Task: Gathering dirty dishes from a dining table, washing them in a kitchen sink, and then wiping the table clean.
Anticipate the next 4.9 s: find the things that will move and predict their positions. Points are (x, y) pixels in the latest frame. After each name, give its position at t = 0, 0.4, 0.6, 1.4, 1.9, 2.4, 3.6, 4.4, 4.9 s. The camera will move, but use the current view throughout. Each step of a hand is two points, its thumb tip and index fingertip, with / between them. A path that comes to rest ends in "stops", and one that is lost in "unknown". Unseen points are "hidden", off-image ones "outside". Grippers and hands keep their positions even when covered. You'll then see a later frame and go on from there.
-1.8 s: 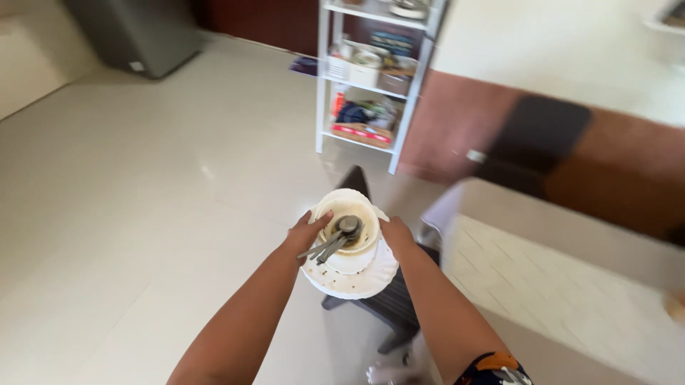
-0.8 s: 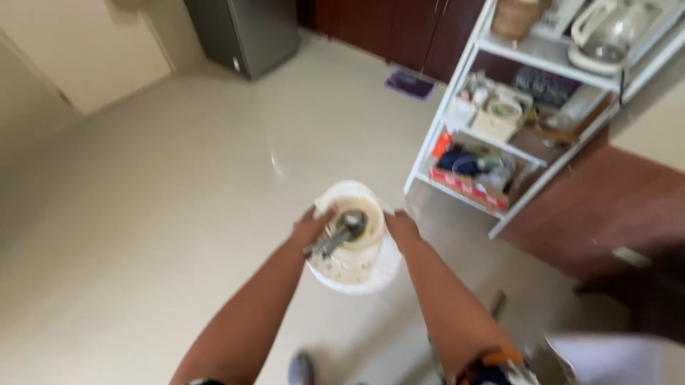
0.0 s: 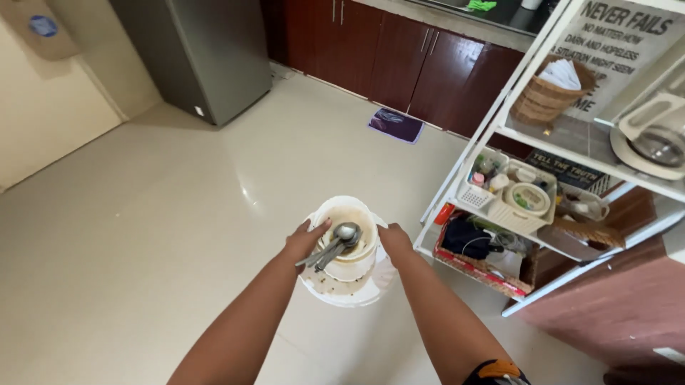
stack of white dishes with spoons: (346, 251) (332, 161) (325, 110) (348, 20) outside outside outside outside outside
left hand: (333, 216)/(310, 220) (325, 152)/(308, 160) (330, 112)/(313, 122) (351, 48)/(339, 60) (398, 4)/(382, 16) outside outside outside outside
right hand: (375, 224)/(386, 227) (360, 165)/(375, 176) (357, 131)/(372, 147) (374, 51)/(385, 68) (416, 20)/(425, 38) outside outside outside outside/(481, 6)

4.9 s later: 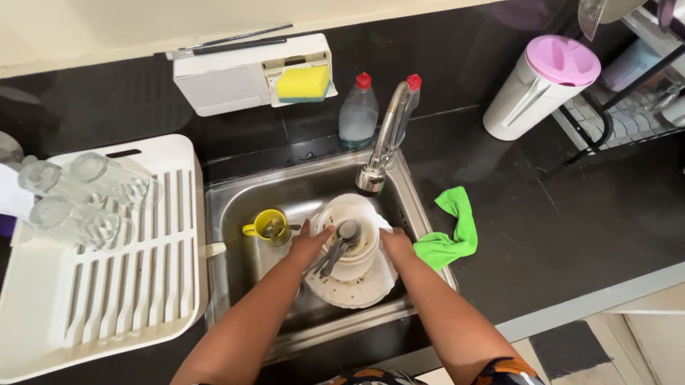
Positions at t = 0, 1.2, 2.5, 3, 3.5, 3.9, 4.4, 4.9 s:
stack of white dishes with spoons: (351, 251) (360, 264) stops
green cloth: (454, 232) (454, 232) (454, 232) (454, 232) (446, 232) (403, 227) (359, 237) (399, 250)
left hand: (334, 226)/(305, 223) (348, 231)/(314, 225) (364, 208)/(362, 203) (359, 234)/(356, 237) (409, 240)/(400, 241) (345, 220)/(339, 212) (323, 228)/(328, 226) (385, 220)/(382, 218)
right hand: (375, 228)/(391, 231) (375, 207)/(386, 199) (368, 211)/(362, 213) (367, 215)/(362, 214) (366, 226)/(364, 224) (364, 234)/(353, 215) (354, 222)/(352, 212) (388, 241)/(381, 225)

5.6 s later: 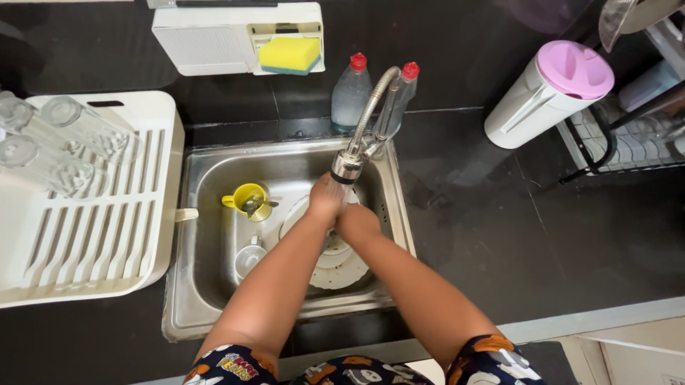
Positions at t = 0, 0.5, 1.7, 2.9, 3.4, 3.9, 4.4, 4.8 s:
green cloth: (355, 200) (354, 192) (341, 197) (339, 210) (340, 202) (346, 198) (349, 205) (341, 217)
left hand: (344, 188)/(341, 186) (346, 192)/(339, 189) (326, 172)/(325, 173) (351, 189)/(353, 188) (350, 183)/(345, 172) (351, 182)/(343, 173) (361, 179)/(352, 167) (362, 193)/(366, 182)
right hand: (332, 222)/(341, 221) (341, 206)/(353, 183) (356, 212)/(355, 191) (325, 225)/(330, 223) (334, 217)/(343, 206) (359, 189)/(357, 187) (375, 170)/(351, 180) (323, 222)/(324, 216)

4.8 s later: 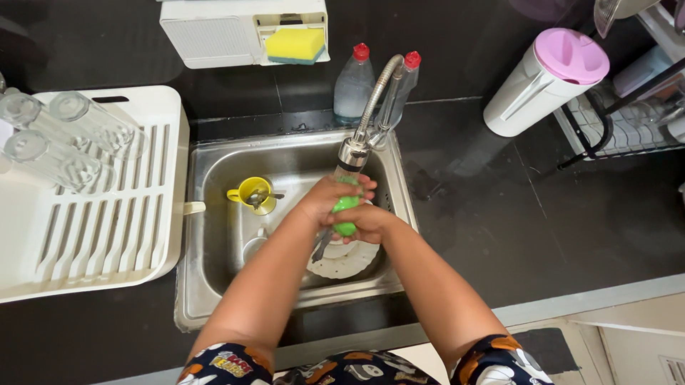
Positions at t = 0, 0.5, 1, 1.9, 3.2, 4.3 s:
green cloth: (346, 213) (334, 210) (327, 214) (305, 186) (342, 181) (421, 294)
chrome faucet handle: (378, 138) (378, 138) (375, 134) (373, 130) hidden (371, 100)
left hand: (364, 190)/(367, 180) (347, 185)/(348, 188) (341, 182)/(338, 189) (307, 156)/(308, 152) (311, 151)/(317, 152) (404, 272)/(402, 260)
right hand: (326, 220)/(327, 214) (332, 221)/(336, 221) (324, 220)/(334, 218) (372, 121)/(367, 122) (344, 165)/(344, 164) (438, 285)/(428, 282)

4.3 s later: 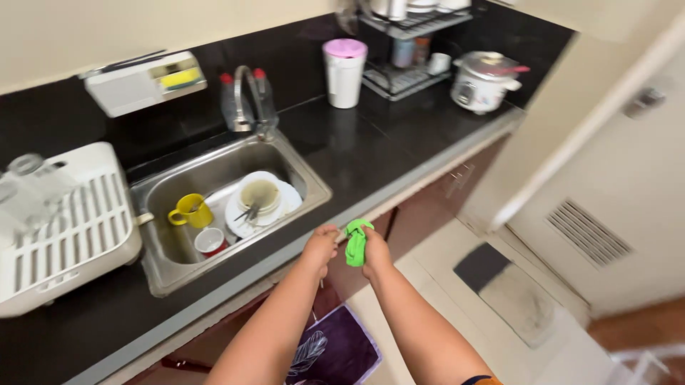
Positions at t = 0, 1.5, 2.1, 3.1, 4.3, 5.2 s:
green cloth: (356, 242) outside outside outside outside outside
left hand: (338, 232)/(336, 229) outside outside outside outside outside
right hand: (361, 225)/(356, 230) outside outside outside outside outside

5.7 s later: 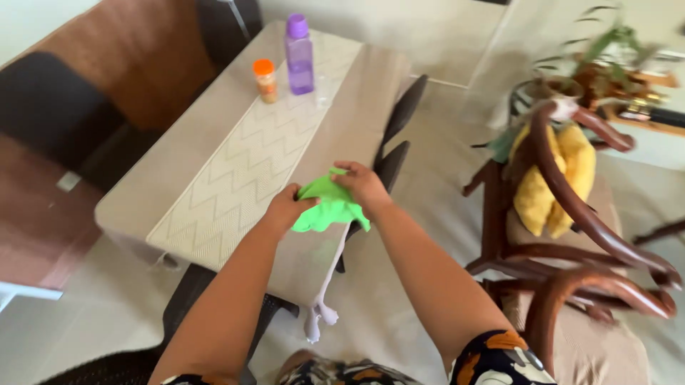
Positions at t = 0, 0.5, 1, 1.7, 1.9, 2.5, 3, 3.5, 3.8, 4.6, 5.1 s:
green cloth: (330, 205) (311, 180) (303, 121) (309, 166) (305, 177) (328, 160) (359, 151) (339, 124) (335, 123) (354, 82) (354, 82)
purple water bottle: (300, 56) (300, 56) (300, 56) (300, 56) (300, 56) (300, 56) (300, 56) (300, 56) (300, 56) (304, 70) (287, 118)
clear drinking glass: (322, 92) (322, 92) (322, 92) (322, 92) (322, 92) (324, 111) (337, 97) (334, 85) (336, 80) (337, 83) (317, 125)
left hand: (316, 204)/(309, 199) (299, 165)/(294, 154) (282, 128)/(285, 118) (287, 167)/(277, 152) (313, 173)/(310, 162) (348, 157)/(337, 141) (377, 142)/(365, 128) (359, 113)/(343, 101) (344, 110)/(324, 107) (327, 64)/(294, 70) (311, 110)/(278, 124)
right hand: (332, 180)/(334, 167) (324, 145)/(327, 139) (325, 109)/(323, 113) (320, 135)/(319, 133) (330, 132)/(331, 129) (322, 109)/(331, 89) (336, 88)/(337, 76) (334, 78)/(335, 67) (336, 72)/(338, 62) (342, 77)/(340, 65) (329, 122)/(317, 106)

